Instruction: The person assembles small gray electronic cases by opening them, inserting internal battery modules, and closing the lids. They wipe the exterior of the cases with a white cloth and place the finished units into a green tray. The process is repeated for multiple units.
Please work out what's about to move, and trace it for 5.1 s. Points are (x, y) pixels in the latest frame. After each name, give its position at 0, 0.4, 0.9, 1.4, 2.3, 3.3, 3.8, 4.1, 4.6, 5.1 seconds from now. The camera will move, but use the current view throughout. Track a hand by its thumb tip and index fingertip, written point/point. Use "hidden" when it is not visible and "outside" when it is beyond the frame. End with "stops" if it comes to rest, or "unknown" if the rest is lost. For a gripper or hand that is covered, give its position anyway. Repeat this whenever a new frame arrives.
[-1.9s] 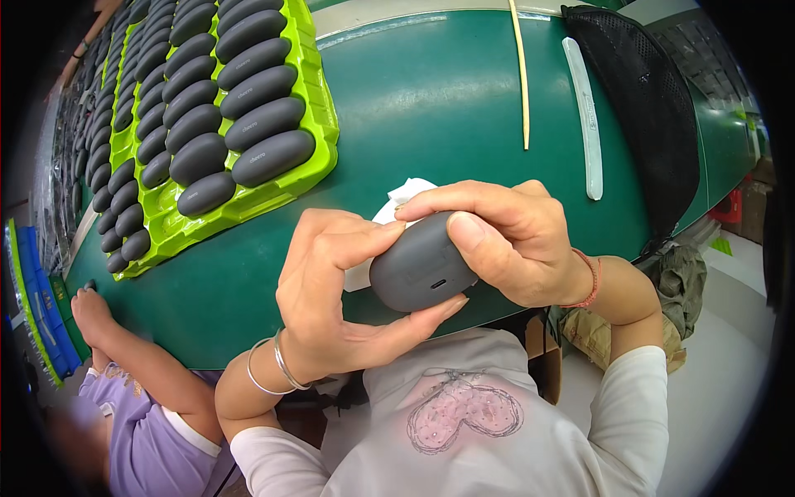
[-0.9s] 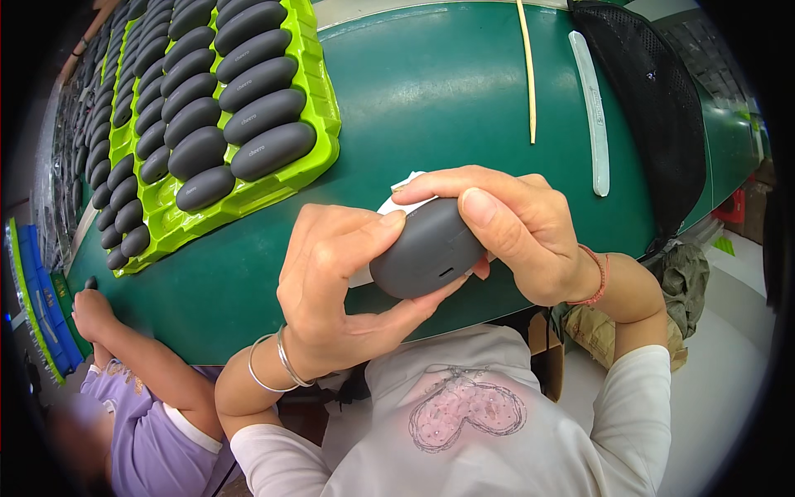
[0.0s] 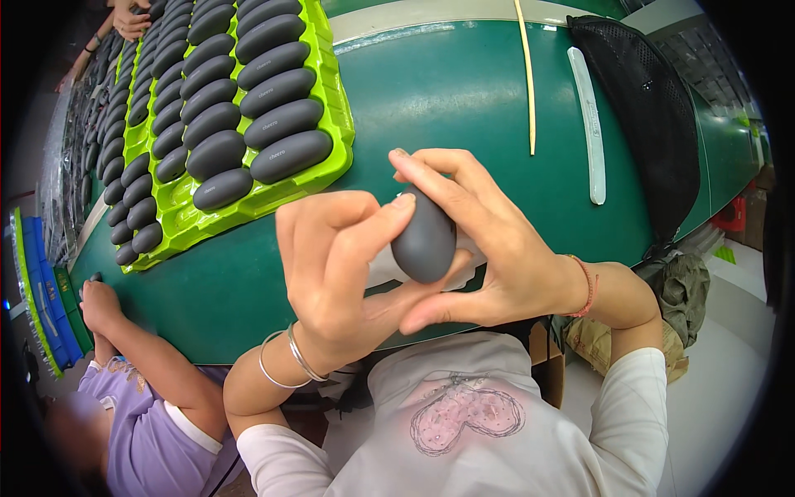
gray oval earbud case: (424, 236) (424, 210) (418, 193) (420, 187) (428, 216) (412, 182) (415, 182) (419, 182) (414, 184) (426, 202)
left hand: (433, 246)/(410, 201) (419, 246)/(384, 199) (361, 213)/(329, 146) (388, 218)/(392, 184) (393, 240)/(394, 205) (364, 186)/(394, 210) (353, 175)/(405, 202) (352, 180)/(406, 204) (374, 201)/(395, 183) (391, 217)/(400, 184)
right hand: (410, 298)/(400, 167) (442, 237)/(409, 187) (459, 213)/(432, 166) (457, 207)/(427, 167) (449, 213)/(420, 182) (474, 143)/(425, 202) (468, 148)/(436, 204) (468, 149)/(441, 203) (462, 170)/(425, 184) (448, 196)/(420, 174)

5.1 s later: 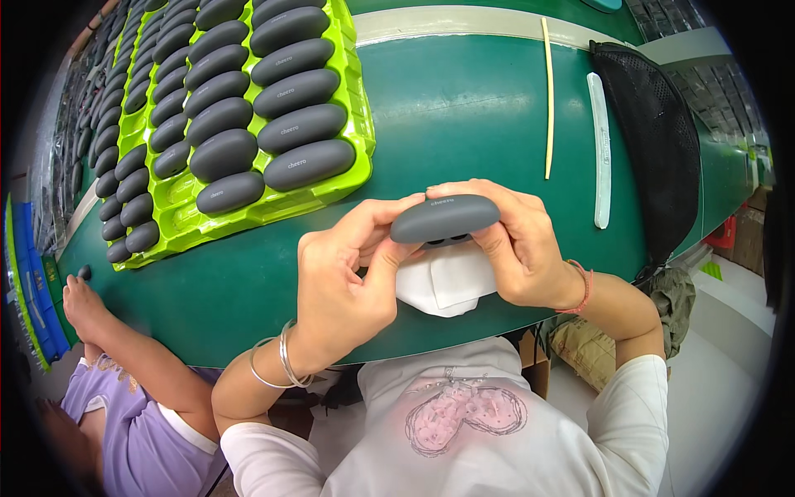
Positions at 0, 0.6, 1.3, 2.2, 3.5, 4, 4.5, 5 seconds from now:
gray oval earbud case: (445, 220) (468, 220) (453, 214) (456, 220) (465, 235) (462, 236) (464, 230) (486, 211)
left hand: (408, 232)/(419, 200) (437, 272)/(435, 207) (435, 271)/(402, 177) (436, 272)/(407, 174) (448, 287)/(425, 207) (442, 288)/(412, 201) (446, 277)/(425, 193) (455, 278)/(452, 235)
right hand: (468, 216)/(442, 193) (506, 196)/(441, 199) (483, 243)/(436, 201) (481, 239)/(440, 224) (530, 180)/(459, 236) (528, 178)/(450, 235) (524, 187)/(454, 223) (518, 213)/(465, 178)

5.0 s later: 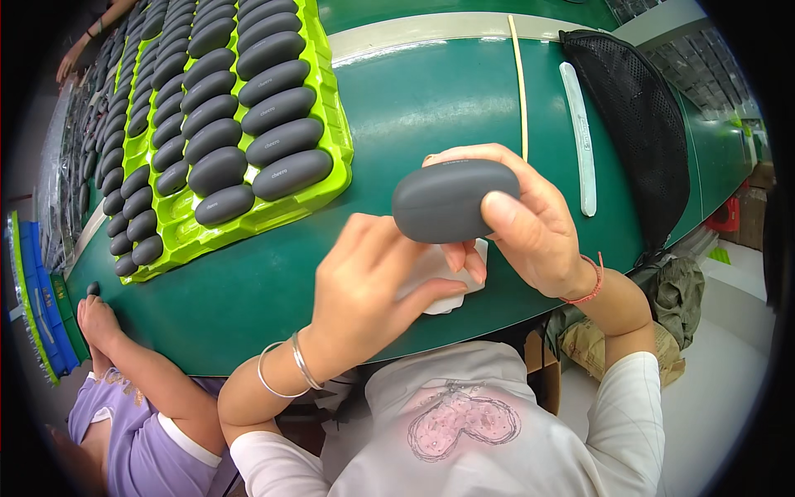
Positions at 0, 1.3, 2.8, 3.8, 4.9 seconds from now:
gray oval earbud case: (453, 200) (435, 243) (420, 257) (273, 62) hidden
white cloth: (441, 273) (418, 264) (386, 202) (384, 256) (367, 242)
left hand: (441, 276)/(432, 231) (413, 273)/(397, 266) (392, 230)/(386, 220) (454, 237)/(446, 230) (479, 248)/(449, 238)
right hand: (483, 198)/(432, 172) (428, 309)/(394, 245) (427, 299)/(390, 234) (241, 97)/(220, 55) (177, 98)/(175, 94)

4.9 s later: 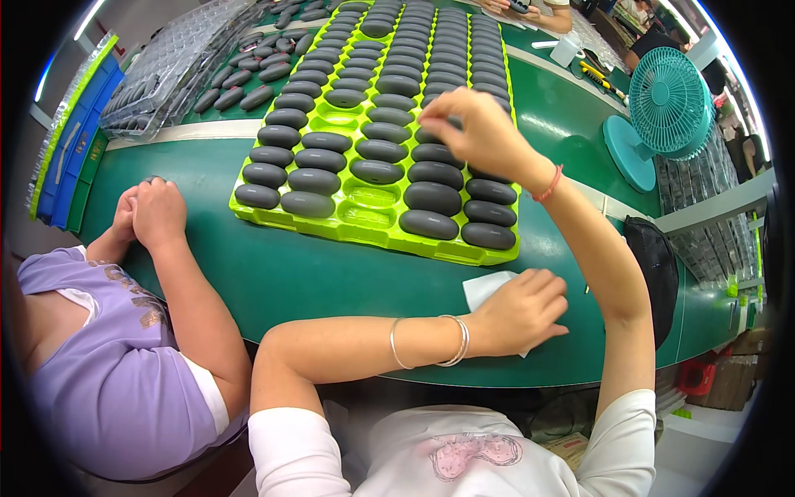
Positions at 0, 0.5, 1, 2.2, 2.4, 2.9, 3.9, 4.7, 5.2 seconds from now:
white cloth: (499, 301) (526, 322) stops
left hand: (557, 327)/(546, 316) (368, 39)/(363, 37) (253, 92)/(247, 79) (548, 288)/(544, 267) (549, 282)/(546, 268) (554, 292)/(551, 276) (541, 270)/(539, 261) (552, 297)/(538, 261) (545, 315)/(558, 260)
right hand: (430, 125)/(426, 119) (532, 191)/(520, 174) (546, 277)/(540, 267) (566, 302)/(560, 270) (563, 308)/(561, 280) (553, 320)/(562, 295) (560, 308)/(562, 291) (550, 309)/(565, 300) (549, 318)/(564, 312)

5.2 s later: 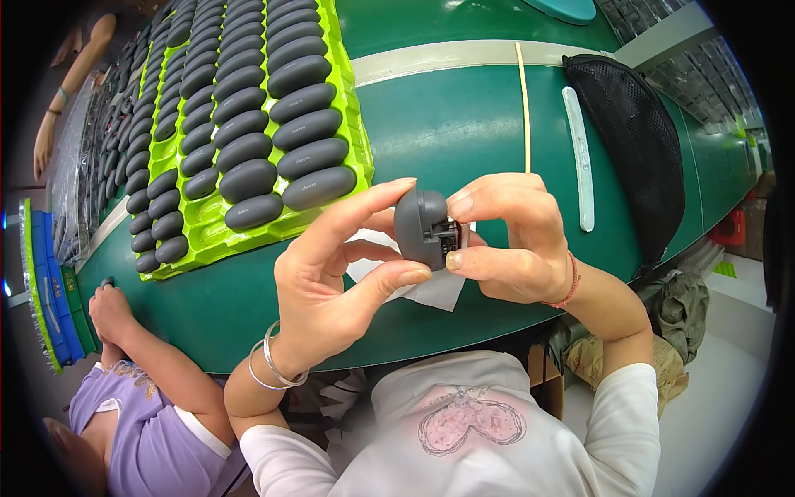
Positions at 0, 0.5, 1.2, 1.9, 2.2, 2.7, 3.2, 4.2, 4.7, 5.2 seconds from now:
gray lidded case insert with battery: (427, 229) (431, 212) (428, 215) (420, 253) (425, 248) (421, 238) (441, 226) (405, 256) (400, 254) (402, 247)
left hand: (423, 269)/(404, 182) (429, 260)/(405, 166) (430, 266)/(395, 151) (347, 224)/(389, 188) (405, 254)/(396, 181) (361, 212)/(390, 191) (378, 220)/(399, 194) (416, 288)/(401, 229) (413, 287)/(397, 226) (418, 291)/(387, 229)
right hand: (448, 262)/(450, 260) (458, 239)/(453, 241) (447, 257)/(440, 191) (447, 300)/(440, 221) (447, 295)/(442, 212) (455, 264)/(431, 191) (475, 219)/(430, 187) (439, 278)/(435, 234) (440, 280)/(428, 240) (437, 265)/(425, 223)

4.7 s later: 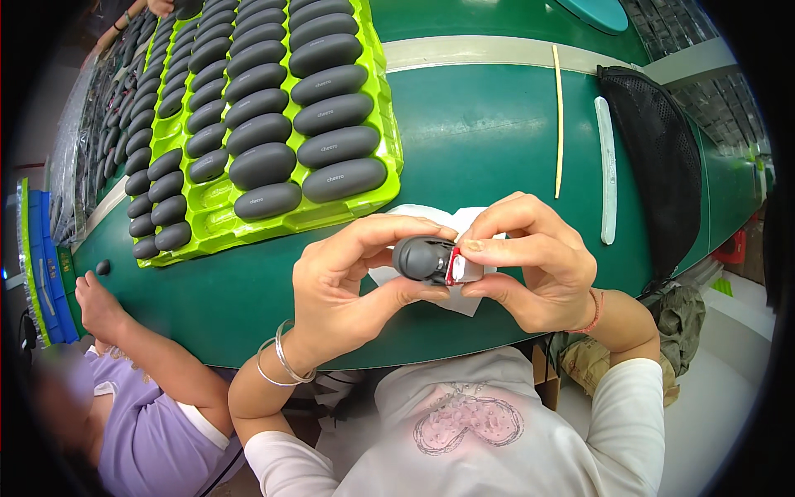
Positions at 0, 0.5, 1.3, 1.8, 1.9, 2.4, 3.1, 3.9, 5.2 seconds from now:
gray lidded case insert with battery: (432, 260) (435, 252) (438, 238) (486, 258) (491, 259) (480, 246) (463, 259) (481, 298) (487, 360)
gray oval case shell: (207, 165) (207, 165) (207, 165) (207, 165) (207, 165) (207, 165) (207, 165) (207, 165) (174, 128)
left hand: (440, 293)/(430, 229) (447, 299)/(422, 233) (441, 273)/(426, 220) (467, 299)/(475, 242) (469, 301)/(480, 248) (456, 278)/(474, 239) (443, 274)/(468, 226) (465, 317)/(495, 256) (467, 383)/(513, 330)
right hand: (470, 289)/(468, 249) (468, 272)/(463, 229) (473, 258)/(461, 222) (525, 188)/(514, 233) (526, 183)/(518, 231) (512, 179)/(512, 229) (498, 201)/(503, 242) (469, 168)/(457, 173) (192, 136)/(174, 102)

